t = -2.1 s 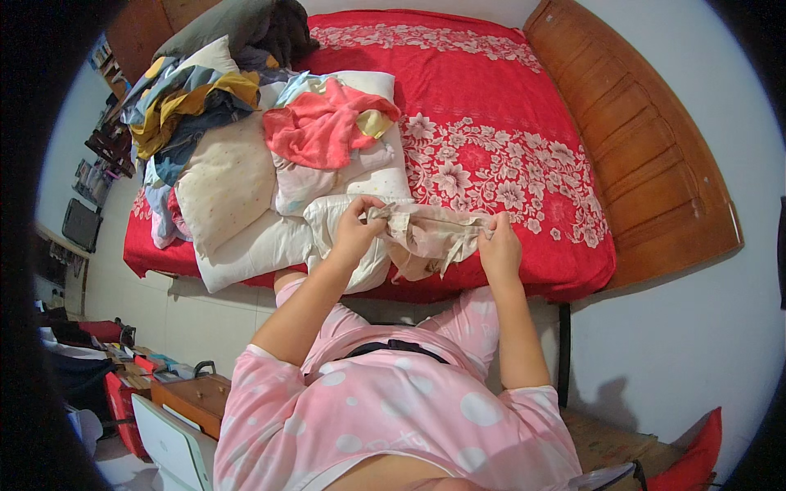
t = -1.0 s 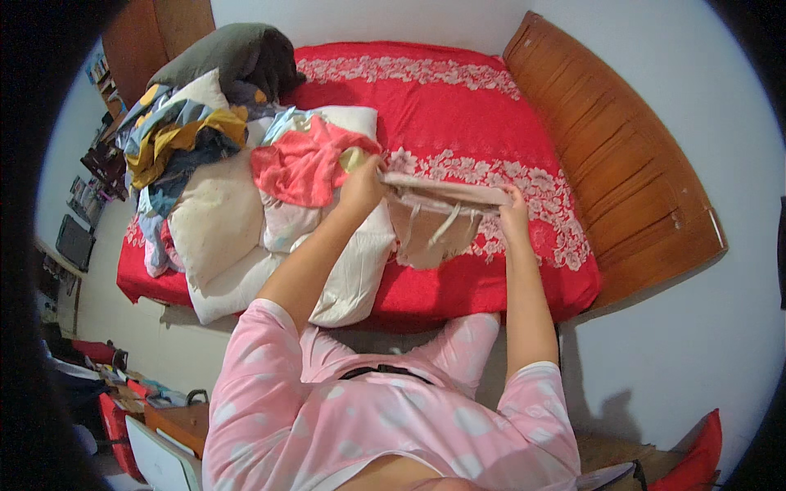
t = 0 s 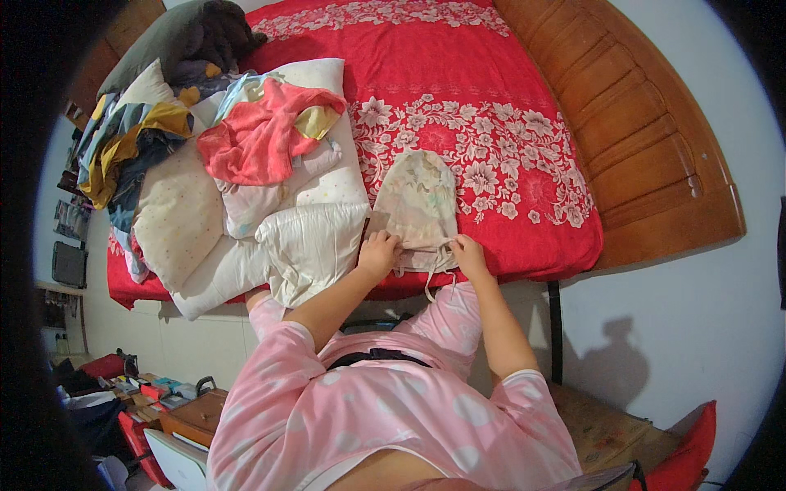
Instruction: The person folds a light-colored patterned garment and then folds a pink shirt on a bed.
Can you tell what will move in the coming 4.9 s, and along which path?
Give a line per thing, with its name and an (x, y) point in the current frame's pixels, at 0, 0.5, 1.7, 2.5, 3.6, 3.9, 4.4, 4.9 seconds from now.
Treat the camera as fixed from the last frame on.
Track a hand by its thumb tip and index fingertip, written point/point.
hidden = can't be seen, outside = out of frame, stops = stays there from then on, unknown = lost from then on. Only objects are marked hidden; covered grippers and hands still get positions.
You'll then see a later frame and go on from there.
small white pillow: (312, 248) (297, 255) (326, 265) (456, 316) (467, 313) (461, 305) (466, 311) (466, 311)
left hand: (399, 252)/(396, 241) (343, 243)/(341, 229) (302, 247)/(311, 239) (410, 294)/(407, 295) (441, 287)/(443, 280) (415, 239)/(415, 222) (395, 222)/(394, 216) (408, 264)/(409, 251)
right hand: (450, 244)/(451, 238) (455, 239)/(459, 225) (382, 233)/(389, 228) (487, 272)/(493, 265) (440, 288)/(459, 251) (458, 278)/(467, 252) (467, 293)/(479, 267) (470, 287)/(481, 263)

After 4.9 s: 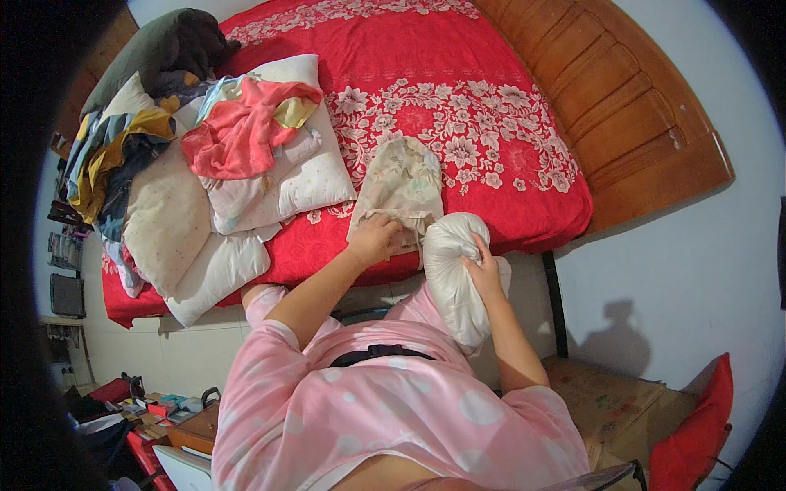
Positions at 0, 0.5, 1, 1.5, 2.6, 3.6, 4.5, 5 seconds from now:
beige floral pillowcase: (400, 190) (403, 187) (402, 181) (347, 189) (414, 211) (392, 217) (377, 200) (363, 194)
small white pillow: (461, 279) (462, 278) (461, 276) (450, 281) (430, 310) stops
left hand: (398, 243)/(398, 229) (379, 213)/(372, 196) (408, 189)/(404, 189) (313, 174)/(329, 169) (369, 181)/(368, 178) (375, 184)/(409, 198) (350, 183)/(375, 166) (338, 197)/(346, 151)
right hand: (463, 260)/(472, 234) (466, 256)/(476, 232) (459, 254)/(470, 230) (443, 253)/(455, 227) (460, 172)/(462, 172) (392, 243)/(384, 219) (386, 271)/(368, 245) (410, 263)/(405, 242)

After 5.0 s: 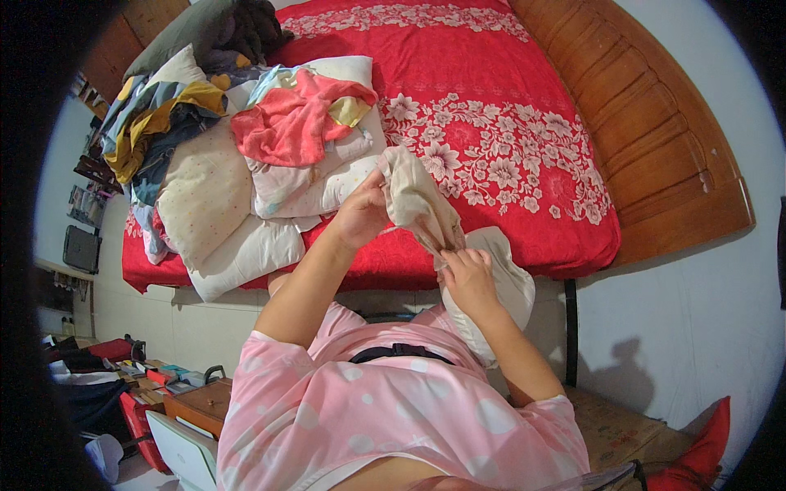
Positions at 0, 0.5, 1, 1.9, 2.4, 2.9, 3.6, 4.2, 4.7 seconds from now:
beige floral pillowcase: (420, 200) (416, 242) (418, 263) (419, 250) (418, 227) (420, 203) (444, 246) (445, 250) (435, 249)
left hand: (393, 199)/(404, 157) (400, 244)/(415, 244) (389, 238)/(399, 223) (375, 203)/(374, 221) (354, 176)/(360, 183) (348, 175)/(359, 165) (424, 226)/(426, 196) (403, 220)/(408, 200) (406, 215)/(428, 218)
right hand: (447, 273)/(446, 252) (466, 251)/(465, 229) (461, 245)/(468, 238) (476, 251)/(474, 241) (510, 218)/(514, 208) (512, 204)/(510, 201) (462, 228)/(452, 208) (479, 220)/(468, 199) (473, 214)/(461, 206)

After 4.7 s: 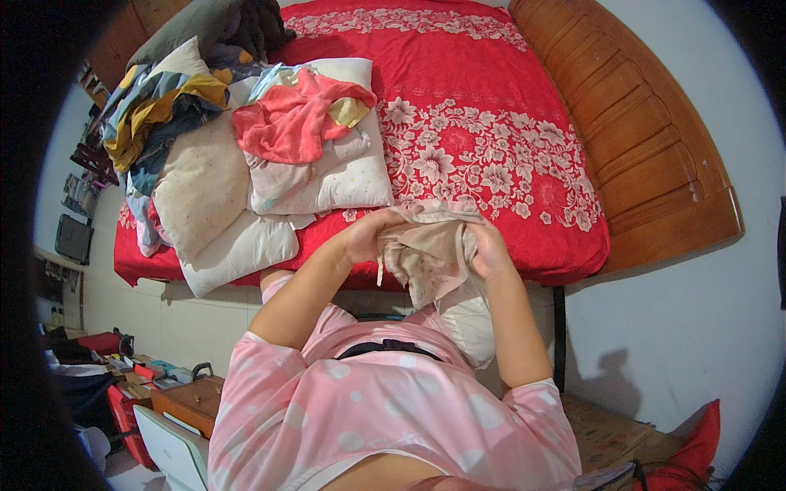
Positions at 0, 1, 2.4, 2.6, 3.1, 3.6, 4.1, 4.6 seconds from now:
beige floral pillowcase: (429, 249) (441, 256) (419, 227) (425, 229) (439, 215) (473, 248) (424, 236) (417, 230)
left hand: (401, 214)/(423, 218) (420, 250)/(430, 259) (383, 188)/(414, 191) (415, 218)/(426, 210) (374, 254)/(384, 236) (445, 245)/(464, 229) (427, 188)/(428, 194) (412, 182)/(437, 189)
right hand: (465, 216)/(454, 209) (476, 215)/(459, 211) (456, 247)/(455, 242) (470, 211)/(454, 208) (528, 199)/(518, 189) (519, 200)/(500, 200) (475, 226)/(479, 198) (446, 237)/(449, 220)

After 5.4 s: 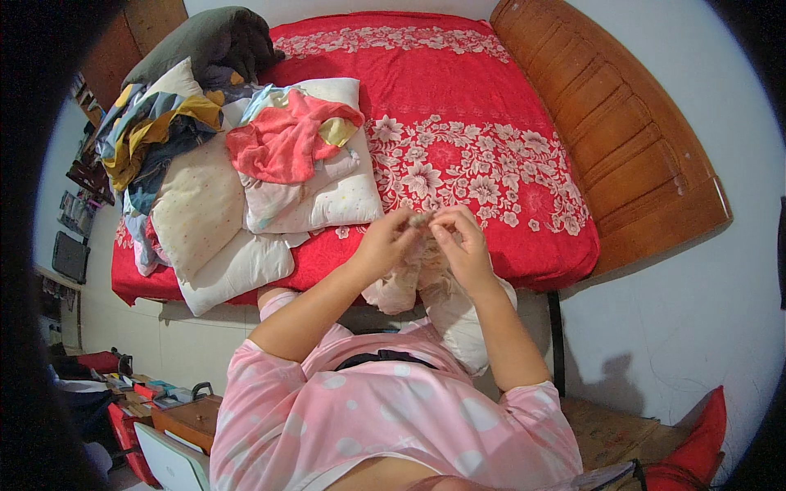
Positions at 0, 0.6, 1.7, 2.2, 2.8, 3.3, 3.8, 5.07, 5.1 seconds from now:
beige floral pillowcase: (409, 264) (395, 221) (411, 206) (411, 206) (411, 206) (411, 206) (412, 206) (416, 215) (415, 215)
small white pillow: (463, 317) (463, 317) (465, 303) (461, 304) (465, 301) (464, 308) (458, 300) (442, 310) (442, 311)
left hand: (420, 236)/(422, 225) (316, 176)/(327, 166) (415, 278)/(423, 262) (410, 279)/(428, 253) (428, 290)/(440, 283) (434, 284)/(440, 276) (406, 269)/(411, 259) (422, 255)/(430, 246) (425, 256)/(434, 250)
right hand: (439, 236)/(437, 223) (477, 205)/(470, 197) (474, 264)/(487, 247) (484, 278)/(491, 263) (477, 292)/(488, 265) (436, 297)/(445, 261) (457, 278)/(458, 272) (447, 286)/(444, 285) (445, 287)/(442, 286)

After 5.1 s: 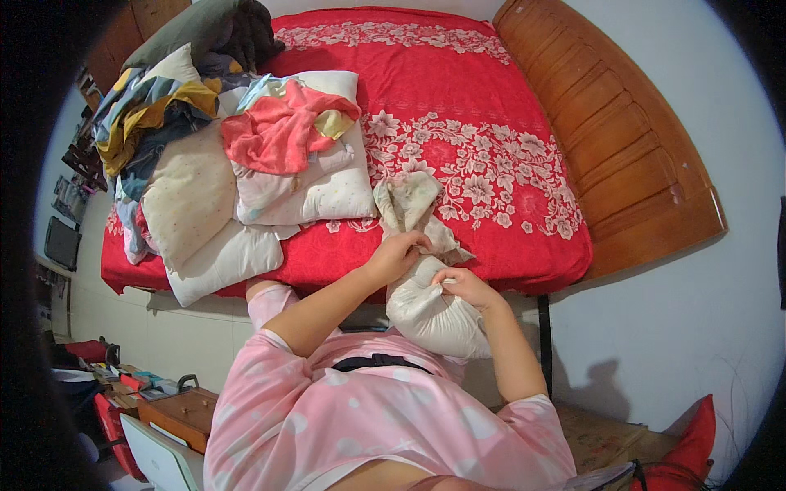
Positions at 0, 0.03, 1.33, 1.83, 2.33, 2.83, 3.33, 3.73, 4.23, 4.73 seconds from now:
beige floral pillowcase: (411, 211) (411, 211) (424, 228) (427, 234) (427, 241) (430, 233) (446, 192) stops
small white pillow: (434, 309) (433, 309) (434, 303) (440, 304) (431, 309) (432, 298) (423, 246) (424, 247) (425, 249) (437, 236)
left hand: (415, 252)/(424, 244) (418, 253)/(428, 248) (424, 274)/(421, 270) (426, 284)/(425, 280) (395, 296)/(391, 284) (416, 286)/(408, 257) (389, 260)/(378, 228) (389, 268)/(376, 253) (389, 258)/(379, 250) (431, 286)/(435, 253)
right hand: (439, 285)/(436, 284) (437, 285)/(434, 284) (444, 267)/(447, 254) (475, 261)/(471, 256) (468, 288)/(468, 283) (459, 272)/(469, 268) (462, 260)/(478, 252) (452, 259)/(460, 262) (456, 273)/(464, 272) (433, 251)/(453, 254)

